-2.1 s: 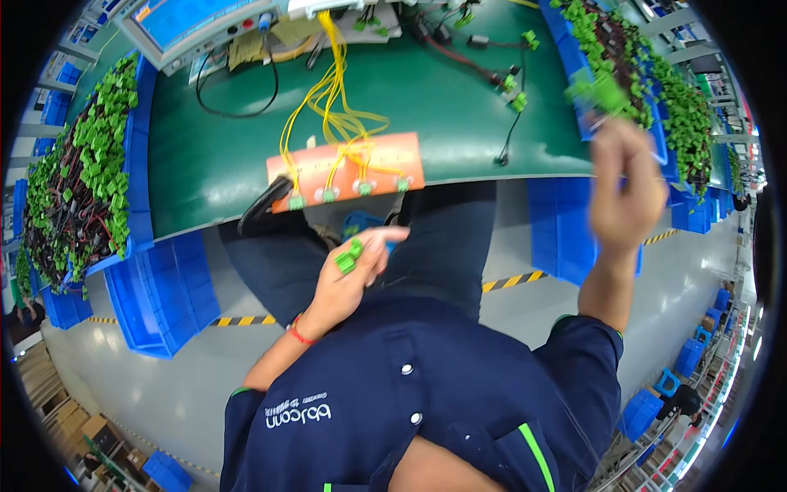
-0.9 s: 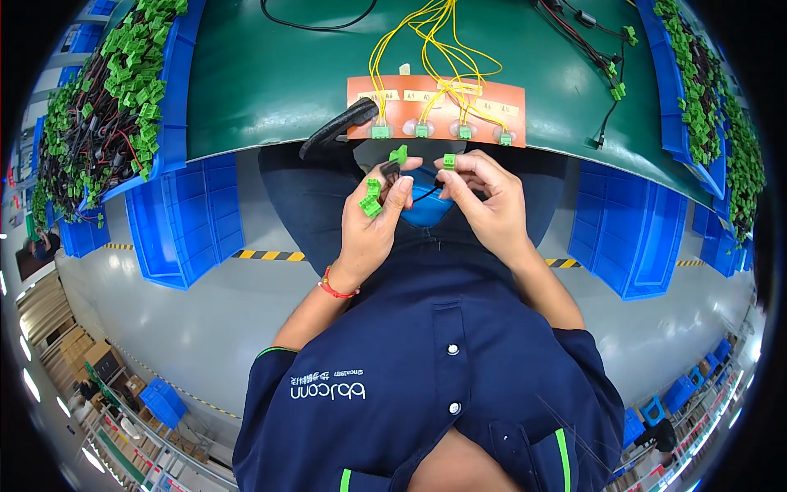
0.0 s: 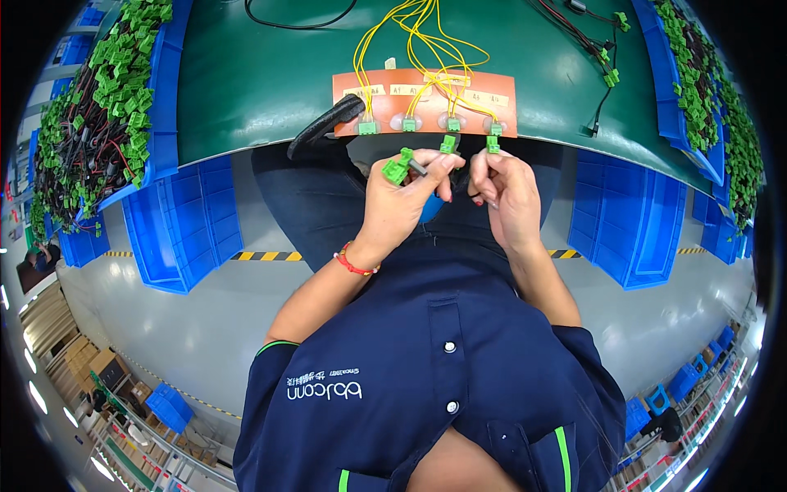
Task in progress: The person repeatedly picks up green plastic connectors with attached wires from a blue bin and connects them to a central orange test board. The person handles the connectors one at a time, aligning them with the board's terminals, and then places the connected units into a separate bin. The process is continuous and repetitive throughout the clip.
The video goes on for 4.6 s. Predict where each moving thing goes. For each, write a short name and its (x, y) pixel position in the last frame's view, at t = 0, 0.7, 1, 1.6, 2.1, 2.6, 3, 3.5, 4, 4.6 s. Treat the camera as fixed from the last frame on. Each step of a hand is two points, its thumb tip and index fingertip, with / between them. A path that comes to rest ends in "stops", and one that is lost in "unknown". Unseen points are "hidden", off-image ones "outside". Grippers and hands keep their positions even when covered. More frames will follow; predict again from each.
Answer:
bunch of wired green connectors: (397, 167) (402, 155) (389, 148) (402, 195) (350, 173) (379, 178) (377, 168) (360, 166) (378, 249) (322, 186)
cable harness with green connectors: (460, 181) (466, 173) (458, 172) (450, 177) (440, 227) (436, 227) (430, 201) (437, 189) (436, 229) (388, 177)
left hand: (450, 159)/(461, 163) (457, 144)/(468, 149) (439, 134)/(451, 131) (438, 200)/(454, 179) (376, 160)/(401, 160) (410, 166)/(424, 164) (409, 149)/(434, 162) (389, 147)/(413, 151) (424, 223)/(430, 201) (343, 160)/(377, 148)
right hand: (494, 152)/(475, 179) (498, 143)/(473, 163) (493, 151)/(471, 156) (432, 148)/(416, 149) (414, 206)/(408, 231) (417, 166)/(408, 149) (471, 160)/(459, 151) (489, 168)/(479, 159) (463, 236)/(473, 226) (403, 246)/(408, 228)

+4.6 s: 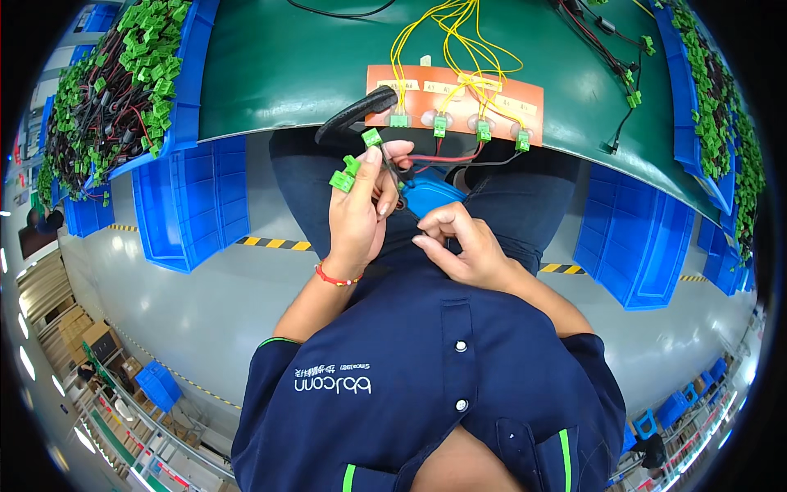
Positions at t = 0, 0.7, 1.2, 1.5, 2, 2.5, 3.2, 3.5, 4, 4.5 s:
bunch of wired green connectors: (346, 175) (364, 168) (355, 155) (362, 161) (382, 155) (381, 159) (390, 208) (390, 219) (369, 199) (394, 185)
cable harness with green connectors: (412, 172) (421, 177) (423, 169) (422, 167) (437, 165) (449, 189) (422, 215) (422, 225) (413, 203) hidden
left hand: (370, 150)/(404, 142) (393, 147)/(408, 171) (388, 139)/(410, 149) (386, 141)/(405, 138) (414, 136)/(434, 134) (417, 147)/(418, 178) (431, 216)/(441, 205) (432, 228)/(435, 220) (402, 186)/(425, 208) (429, 166)/(471, 194)
right hand: (419, 243)/(427, 225) (576, 168)/(560, 169) (568, 171)/(549, 170) (570, 174)/(554, 174) (492, 171)/(467, 154) (481, 194)/(462, 229) (730, 122)/(725, 111) unknown

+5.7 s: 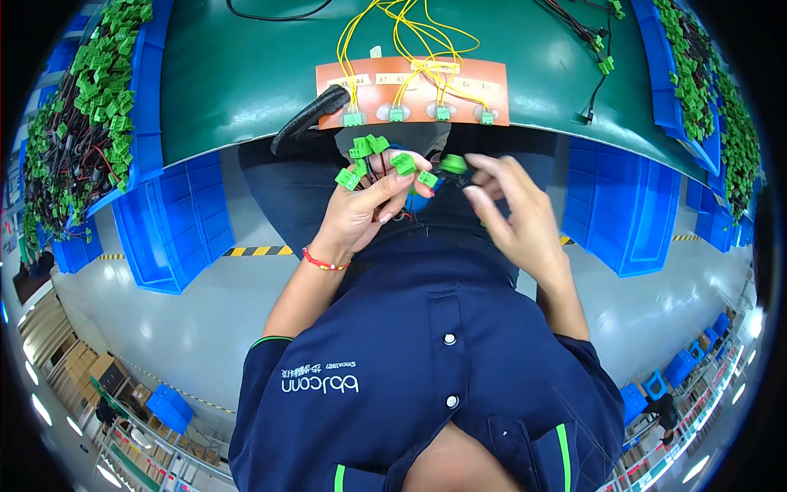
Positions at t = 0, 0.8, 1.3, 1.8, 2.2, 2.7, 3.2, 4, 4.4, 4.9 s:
bunch of wired green connectors: (357, 164) (312, 162) (314, 154) (362, 173) (361, 193) (299, 200) (362, 172) (334, 182) (360, 186) (360, 200)
cable harness with green connectors: (437, 176) (380, 188) (383, 170) (396, 171) (400, 205) (387, 206) (403, 203) (397, 161) (404, 189) (401, 211)
left hand: (407, 171)/(425, 164) (354, 148)/(365, 151) (353, 138)/(366, 127) (400, 180)/(403, 164) (402, 215)/(408, 198) (332, 172)/(340, 153) (405, 170)/(416, 149) (359, 169)/(359, 143) (386, 178)/(394, 166) (385, 198)/(393, 203)
right hand: (472, 195)/(475, 163) (410, 155)/(396, 156) (400, 142)/(393, 141) (433, 172)/(412, 195) (462, 157)/(440, 151) (440, 150)/(416, 162) (438, 173)/(416, 195) (455, 140)/(440, 132) (494, 135)/(497, 171) (497, 138)/(504, 168)

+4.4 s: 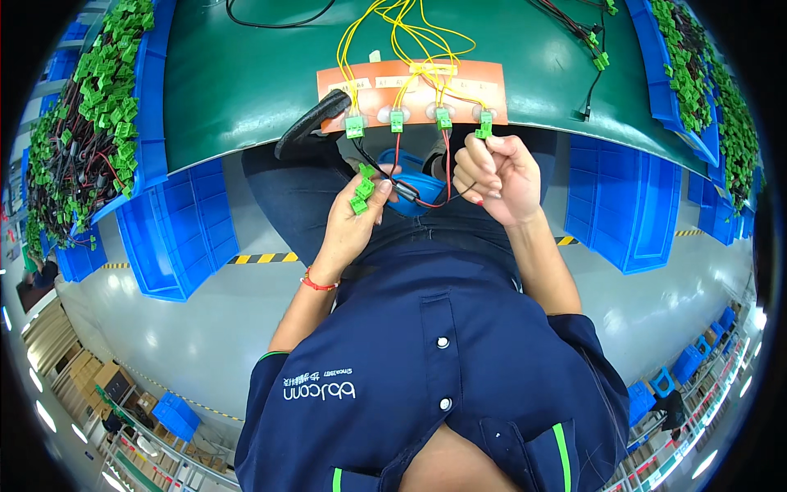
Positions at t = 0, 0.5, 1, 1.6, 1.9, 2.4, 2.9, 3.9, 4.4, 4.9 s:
bunch of wired green connectors: (363, 189) (363, 204) (341, 213) (349, 227) (372, 217) (312, 188) (342, 152) hidden hidden hidden
cable harness with green connectors: (406, 191) (404, 212) (403, 215) (407, 216) (404, 195) (405, 188) (409, 204) (62, 345) hidden hidden
left hand: (388, 181)/(396, 168) (388, 201)/(396, 206) (371, 209)/(376, 223) (381, 231)/(392, 244) (408, 217)/(419, 233) (338, 178)/(356, 170) (373, 134)/(410, 134) unknown
right hand: (494, 134)/(497, 169) (496, 137)/(505, 167) (494, 142)/(504, 171) (499, 125)/(492, 154) (444, 222)/(423, 215) (521, 184)/(489, 193) (494, 164)/(479, 168) (414, 232)/(401, 225) (446, 210)/(442, 197) (699, 79)/(686, 62)

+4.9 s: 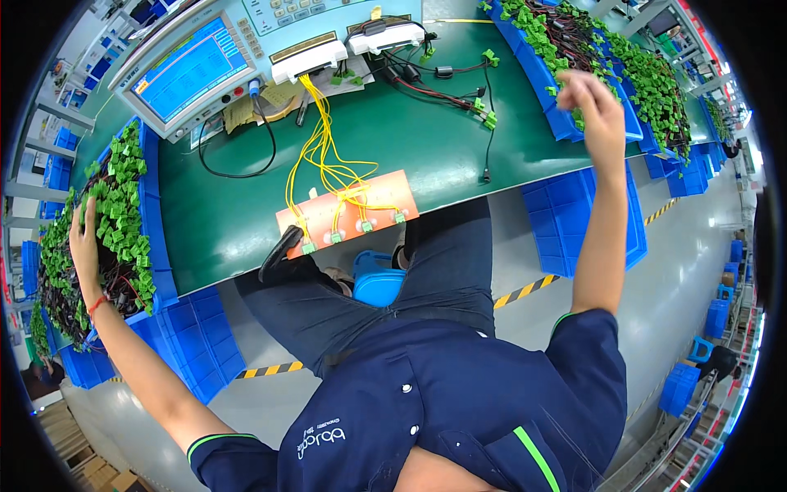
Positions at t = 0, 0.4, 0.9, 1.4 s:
cable harness with green connectors: hidden hidden (564, 33) (624, 101)
left hand: (91, 217)/(92, 198) (95, 230)/(98, 202) (101, 198)/(97, 195) (100, 203)/(94, 189)
right hand: (574, 83)/(559, 75) (553, 14)/(543, 3) (561, 32)/(567, 28) (672, 70)/(658, 66)

